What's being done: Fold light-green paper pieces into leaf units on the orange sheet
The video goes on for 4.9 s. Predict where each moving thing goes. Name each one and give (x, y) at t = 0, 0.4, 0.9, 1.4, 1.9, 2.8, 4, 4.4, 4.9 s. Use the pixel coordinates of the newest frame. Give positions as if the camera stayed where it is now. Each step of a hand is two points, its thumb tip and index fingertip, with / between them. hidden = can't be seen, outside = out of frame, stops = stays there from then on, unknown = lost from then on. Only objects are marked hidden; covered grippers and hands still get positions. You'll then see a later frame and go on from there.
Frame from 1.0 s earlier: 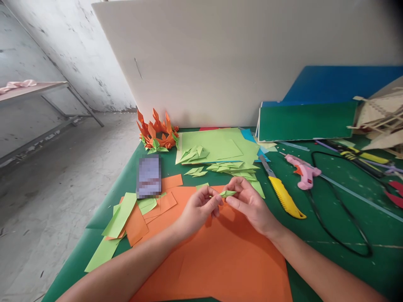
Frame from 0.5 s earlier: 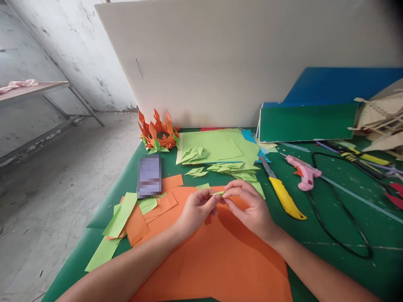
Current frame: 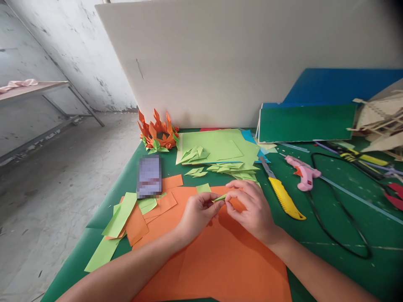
folded light-green paper leaf: (220, 198) (221, 202) (221, 203) (221, 203) (224, 200) (224, 209) (193, 179) stops
small light-green paper rectangle: (203, 189) (203, 189) (203, 189) (203, 189) (203, 189) (203, 189) (212, 205) (215, 206) (221, 194)
left hand: (224, 201)/(223, 203) (222, 205)/(222, 208) (221, 208)/(219, 211) (225, 205)/(220, 211) (222, 198)/(217, 205) (222, 205)/(221, 214) (210, 196)/(214, 191) (203, 195)/(216, 195) (218, 204)/(221, 188)
right hand: (229, 199)/(228, 200) (229, 201)/(230, 203) (224, 198)/(227, 205) (226, 202)/(228, 206) (222, 203)/(222, 201) (226, 208)/(225, 210) (216, 215)/(208, 211) (216, 222)/(209, 207) (229, 195)/(225, 182)

